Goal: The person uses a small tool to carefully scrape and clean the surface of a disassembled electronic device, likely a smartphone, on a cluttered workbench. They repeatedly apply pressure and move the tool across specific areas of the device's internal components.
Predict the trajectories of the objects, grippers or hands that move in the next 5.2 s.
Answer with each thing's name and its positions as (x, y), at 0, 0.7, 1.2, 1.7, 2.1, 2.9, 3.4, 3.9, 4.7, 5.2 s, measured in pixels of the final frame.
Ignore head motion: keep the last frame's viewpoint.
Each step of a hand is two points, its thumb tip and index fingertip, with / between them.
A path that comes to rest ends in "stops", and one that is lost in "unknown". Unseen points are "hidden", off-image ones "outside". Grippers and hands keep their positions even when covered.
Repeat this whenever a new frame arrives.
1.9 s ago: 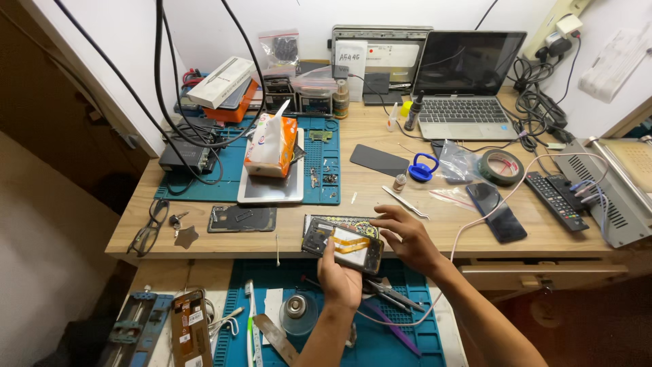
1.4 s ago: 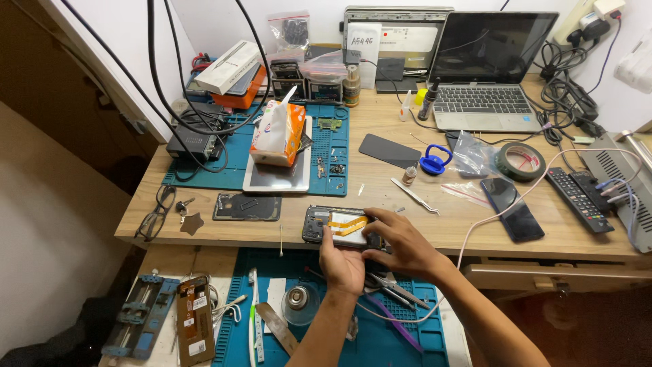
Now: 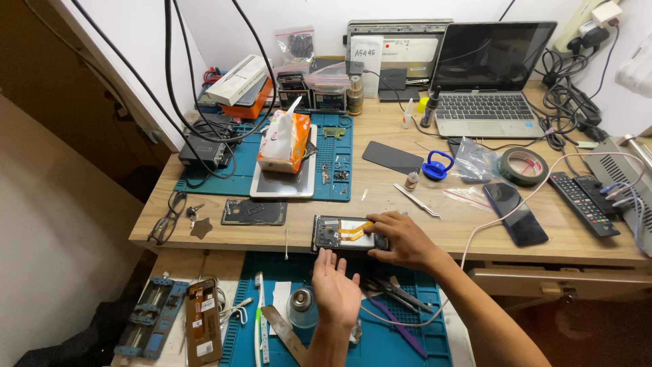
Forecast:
opened smartphone with orange flex cables: (349, 233) (365, 227) stops
small dark screwdriver with red cap: (323, 281) (323, 281) (323, 281) (318, 278) (379, 252) (405, 215) stops
left hand: (321, 251)/(328, 249) (343, 313)/(354, 316) (246, 337)/(254, 333) (253, 295)/(258, 286) (326, 259)/(326, 232) (337, 238)/(338, 213) (336, 236)/(337, 223) stops
right hand: (371, 254)/(365, 231) (402, 264)/(397, 257) (361, 304)/(355, 295) (329, 287)/(323, 279) (386, 260)/(386, 222) (408, 221)/(410, 219) stops

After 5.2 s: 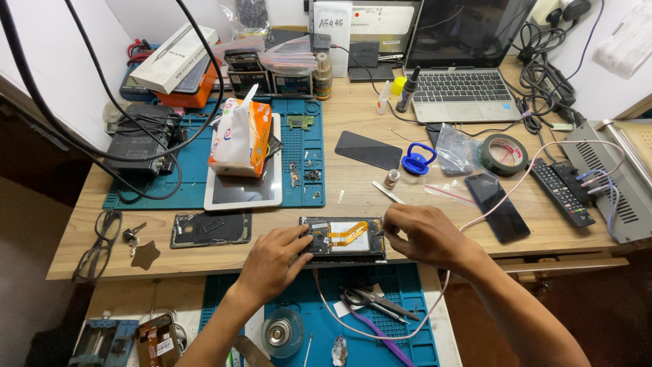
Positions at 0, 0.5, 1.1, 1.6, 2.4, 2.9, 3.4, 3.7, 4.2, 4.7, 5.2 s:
small dark screwdriver with red cap: (387, 231) (388, 231) (376, 224) (374, 223) (382, 224) stops
clear glass dispenser bottle with metal top: (281, 332) (281, 332) (281, 332) (281, 332) (281, 332) (281, 332) (280, 333) (220, 322) (125, 260) (137, 233) (142, 233)
left hand: (310, 253)/(313, 238) (310, 253)/(313, 237) (309, 253)/(312, 237) (310, 253)/(314, 238) (332, 250)/(336, 231) (291, 352)/(290, 285) (291, 353)/(280, 307) (233, 340)/(209, 300) (138, 258)/(117, 253) (157, 232)/(95, 219) (334, 265)/(327, 241)
right hand: (389, 235)/(391, 232) (389, 236)/(392, 233) (378, 229)/(373, 219) (377, 229)/(369, 217) (379, 233)/(376, 213) (368, 243)/(370, 217) (367, 240)/(370, 215) (371, 234)/(369, 215) (372, 232)/(371, 214) (377, 236)/(367, 216) (379, 228)/(368, 214)

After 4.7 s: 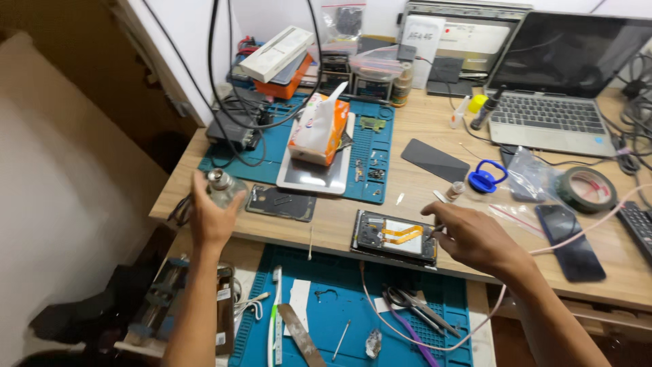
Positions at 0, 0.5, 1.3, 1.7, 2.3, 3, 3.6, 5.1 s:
left hand: (240, 193)/(198, 172) (388, 255)/(386, 231) (399, 254)/(398, 234) (413, 249)/(410, 239) (427, 249)/(422, 233) stops
right hand: (436, 236)/(428, 215) (439, 229)/(430, 214) (438, 237)/(430, 215) (445, 236)/(437, 222) (450, 232)/(452, 229) (439, 226)/(436, 217) (440, 229)/(435, 211) (442, 230)/(437, 211)

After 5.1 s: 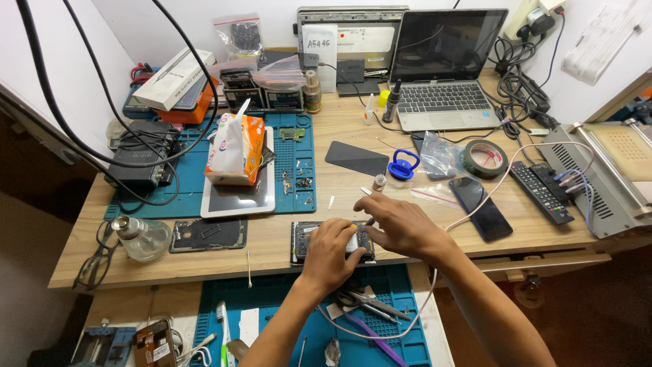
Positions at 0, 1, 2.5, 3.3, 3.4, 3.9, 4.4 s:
small dark screwdriver with red cap: (370, 221) (371, 222) (381, 223) (384, 225) (384, 224) (380, 226) (376, 229)
left hand: (363, 250)/(356, 230) (364, 250)/(356, 230) (362, 234)/(358, 231) (351, 238)/(355, 227) (353, 237)/(357, 227) (345, 223)/(346, 221) (341, 231)/(347, 226)
right hand: (368, 228)/(360, 211) (369, 229)/(361, 210) (382, 226)/(380, 216) (384, 227)/(383, 219) (385, 227)/(383, 219) (380, 230)/(377, 221) (374, 234)/(372, 224)

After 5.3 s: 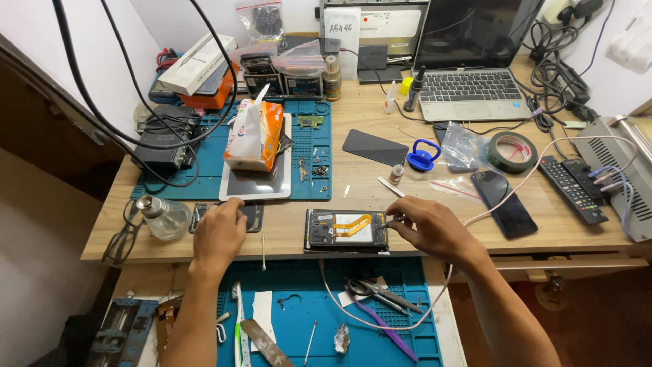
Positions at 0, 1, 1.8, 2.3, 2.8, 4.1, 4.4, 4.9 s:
small dark screwdriver with red cap: (394, 221) (374, 210) (375, 212) (380, 216) (379, 221) (400, 228) (391, 230) (383, 233)
left hand: (241, 220)/(242, 208) (361, 233)/(368, 209) (364, 226)/(366, 230) (368, 226)/(369, 224) (367, 227)/(370, 225) (372, 233)/(372, 228) (374, 230)/(372, 224) (364, 229)/(366, 226)
right hand: (393, 225)/(389, 215) (380, 216)/(377, 205) (363, 214)/(368, 189) (377, 216)/(390, 188) (377, 227)/(391, 203) (390, 234)/(417, 205) (384, 241)/(403, 210) (378, 243)/(390, 214)

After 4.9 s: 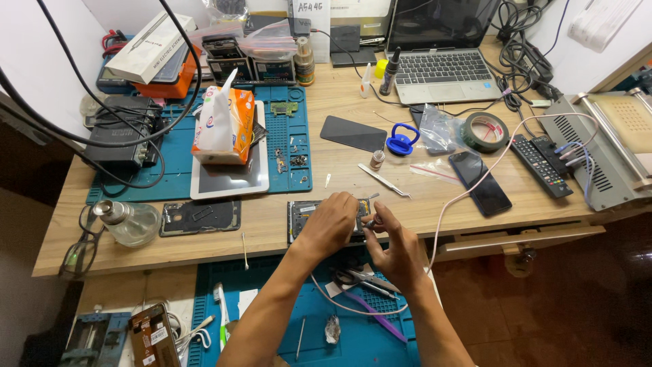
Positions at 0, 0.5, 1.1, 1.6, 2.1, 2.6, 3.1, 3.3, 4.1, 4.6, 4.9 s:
left hand: (349, 218)/(350, 215) (351, 214)/(350, 210) (288, 208)/(292, 203) (207, 214)/(202, 203) (355, 238)/(360, 223) stops

